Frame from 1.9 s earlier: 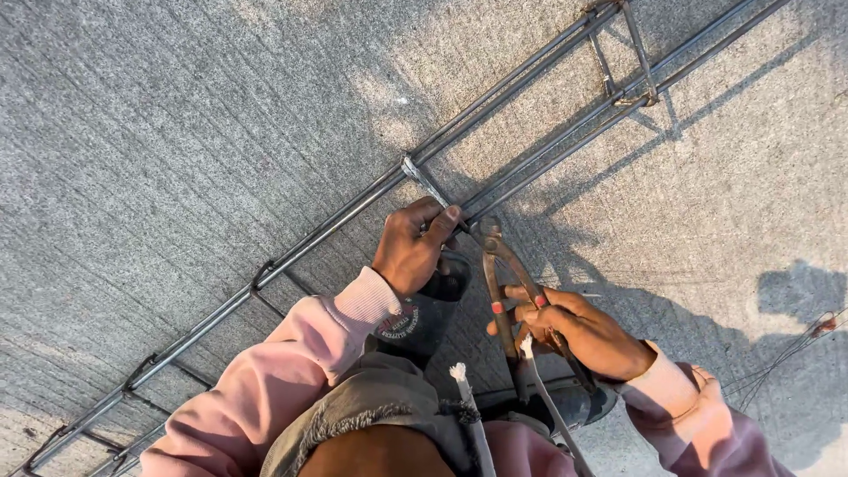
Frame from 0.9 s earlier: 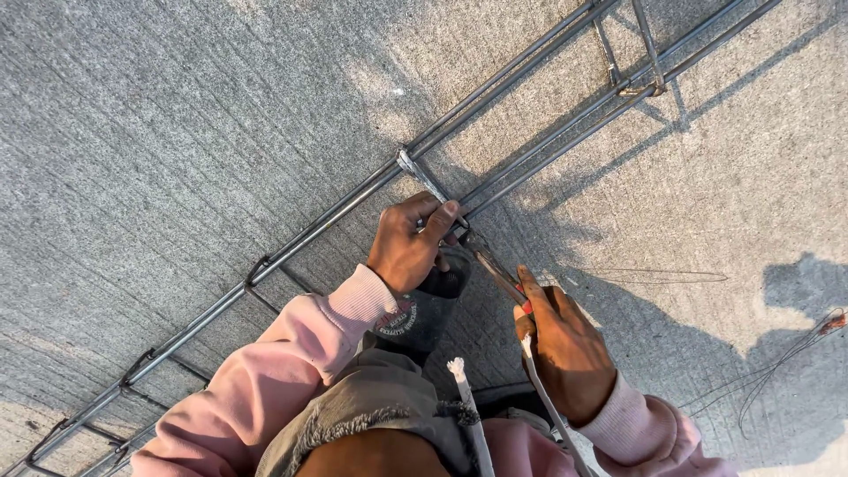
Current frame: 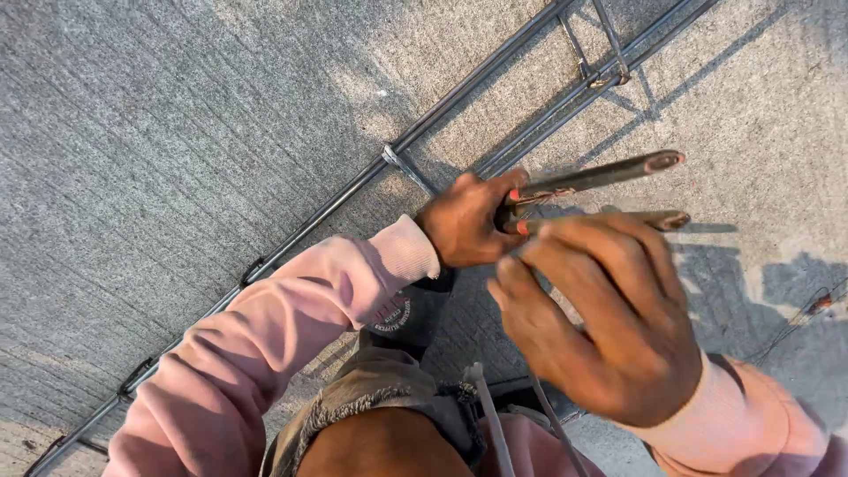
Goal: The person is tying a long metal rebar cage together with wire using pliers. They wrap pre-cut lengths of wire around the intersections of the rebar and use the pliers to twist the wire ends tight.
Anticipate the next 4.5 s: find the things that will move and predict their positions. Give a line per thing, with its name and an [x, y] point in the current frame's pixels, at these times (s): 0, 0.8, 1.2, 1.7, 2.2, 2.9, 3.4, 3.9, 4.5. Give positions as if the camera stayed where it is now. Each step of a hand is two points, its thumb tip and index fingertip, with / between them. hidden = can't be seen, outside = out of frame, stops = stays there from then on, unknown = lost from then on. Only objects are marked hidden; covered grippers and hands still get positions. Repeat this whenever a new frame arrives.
pliers with red-banded dark handles: [522, 211] [509, 160] [549, 250] [519, 276] [523, 278] [540, 278] [550, 267] [518, 301] [521, 283]
thin dark tie wire: hidden hidden hidden hidden hidden hidden [639, 335] [581, 405] [593, 396]
left hand: [526, 233]/[529, 195] [515, 187]/[497, 158] [556, 244]/[546, 244] [526, 285]/[532, 268] [540, 291]/[548, 277] [547, 287]/[550, 268] [552, 265]/[562, 244] [531, 306]/[544, 284] [527, 300]/[544, 275]
right hand: [531, 297]/[542, 278] [599, 4]/[589, 56] [697, 270]/[645, 250] [548, 325]/[569, 287] [541, 317]/[540, 330] [543, 326]/[536, 311] [567, 318]/[567, 305] [519, 343]/[525, 317] [535, 312]/[538, 313]

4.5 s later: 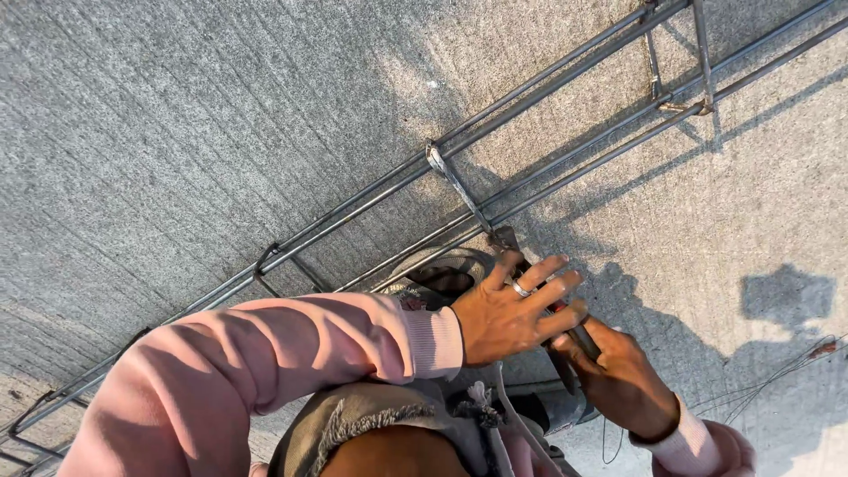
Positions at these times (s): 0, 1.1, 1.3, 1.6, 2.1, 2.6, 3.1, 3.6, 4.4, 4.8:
pliers with red-banded dark handles: [546, 307] [543, 294] [534, 288] [527, 297] [531, 306] [535, 306] [546, 310] [523, 303] [515, 307] [531, 320]
thin dark tie wire: [610, 437] hidden hidden hidden hidden hidden hidden [468, 258] [465, 255] [487, 263]
left hand: [552, 328]/[575, 307] [555, 307]/[541, 301] [543, 301]/[532, 294] [539, 300]/[530, 295] [539, 321]/[527, 311] [543, 331]/[552, 314] [553, 331]/[567, 304] [476, 319]/[479, 306] [494, 278]/[521, 266] [498, 269]/[515, 238]
right hand: [557, 339]/[558, 337] [561, 341]/[570, 311] [518, 347]/[519, 326] [501, 346]/[504, 332] [527, 361]/[526, 364] [548, 363]/[559, 365] [548, 349]/[535, 339] [508, 315]/[507, 328] [528, 331]/[497, 305] [522, 342]/[509, 326]

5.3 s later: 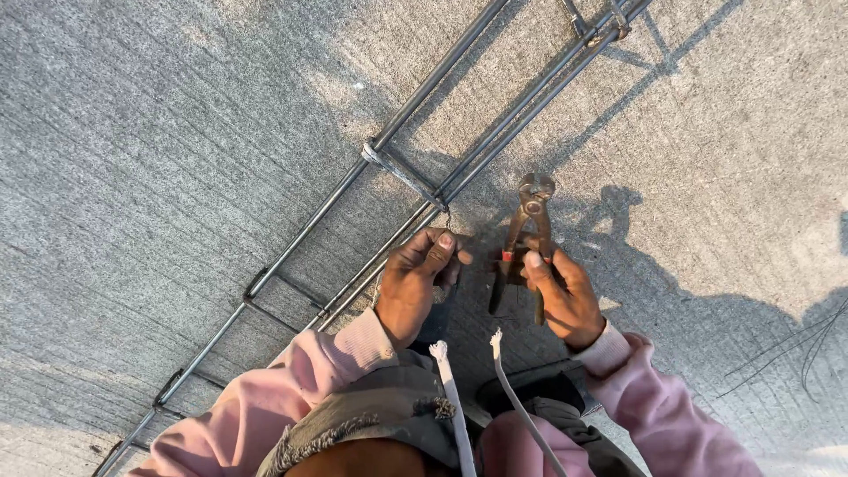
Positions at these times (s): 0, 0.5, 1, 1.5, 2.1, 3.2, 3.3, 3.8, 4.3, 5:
pliers with red-banded dark handles: [525, 253] [695, 166] [618, 160] stops
thin dark tie wire: [448, 233] [483, 266] [468, 229] [442, 222] [469, 194] [466, 243] [471, 239] [440, 227] [426, 236] [418, 185]
left hand: [448, 239]/[460, 255] [487, 260]/[493, 273] [463, 225]/[479, 232] [408, 195]/[439, 192] [400, 209]/[411, 231] [448, 238]/[458, 225] [460, 234]/[467, 218] [401, 234]/[416, 195] [396, 202]/[394, 169] [346, 168]/[352, 166]
right hand: [529, 256]/[513, 246] [707, 171]/[663, 146] [463, 258]/[466, 211] [466, 242]/[454, 246] [527, 195]/[528, 182] [485, 263]/[467, 274] [490, 261]/[476, 291] [477, 232]/[473, 247] [460, 246]/[455, 239] [476, 197]/[473, 203]

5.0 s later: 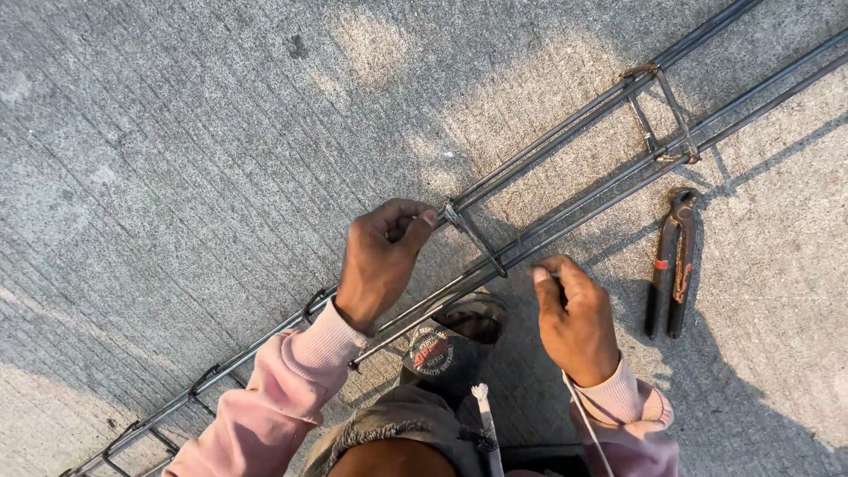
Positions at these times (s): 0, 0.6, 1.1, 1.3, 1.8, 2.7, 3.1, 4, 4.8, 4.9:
thin dark tie wire: [488, 249] [457, 218] [451, 229] [442, 228] [443, 225] [444, 219] [442, 203] hidden [440, 193] [447, 204]
left hand: [431, 222]/[433, 220] [441, 197]/[446, 203] [430, 252]/[444, 241] [426, 258]/[443, 244] [419, 227]/[439, 224] [435, 217]/[448, 225] [438, 211]/[434, 186] [438, 229]/[401, 211] [439, 206]/[415, 210] [438, 207]/[417, 211]
right hand: [538, 271]/[532, 275] [475, 230]/[474, 226] [458, 233]/[469, 230] [451, 225]/[473, 232] [444, 234]/[459, 224] [453, 225]/[474, 219] [452, 227]/[474, 229] [436, 230]/[440, 224] [449, 173]/[456, 168] [460, 189]/[469, 178]

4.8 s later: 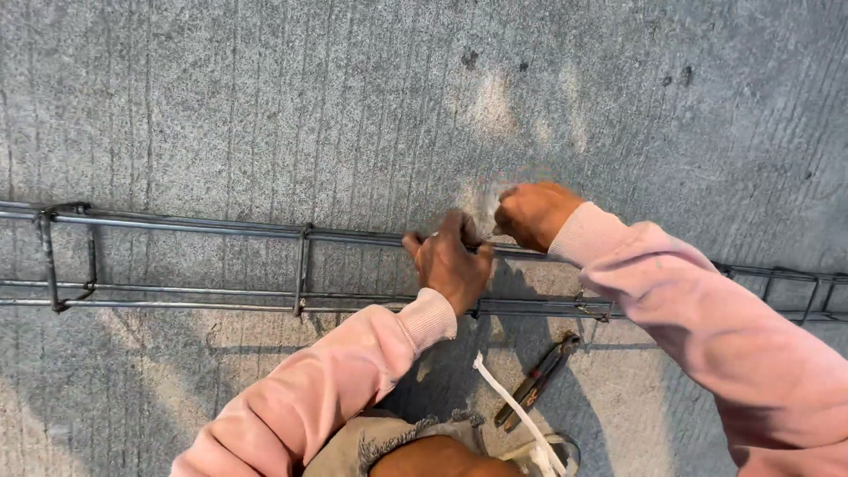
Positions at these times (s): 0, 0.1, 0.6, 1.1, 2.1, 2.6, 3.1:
pliers with red-banded dark handles: [537, 379] [537, 379] [537, 379] [541, 379] [630, 209] [556, 193] [551, 184]
thin dark tie wire: [490, 238] [491, 249] [487, 204] [465, 183] [475, 187] [480, 180] hidden
left hand: [485, 245]/[471, 236] [483, 246]/[471, 237] [484, 244]/[479, 244] [477, 244]/[477, 240] [465, 232]/[465, 230] [461, 219]/[462, 220] [572, 190]/[557, 194]
right hand: [505, 231]/[507, 231] [508, 246]/[513, 244] [612, 168]/[655, 113] [525, 381]/[544, 385] [658, 218]/[627, 206] [559, 204]/[538, 186] [551, 169]/[537, 141]

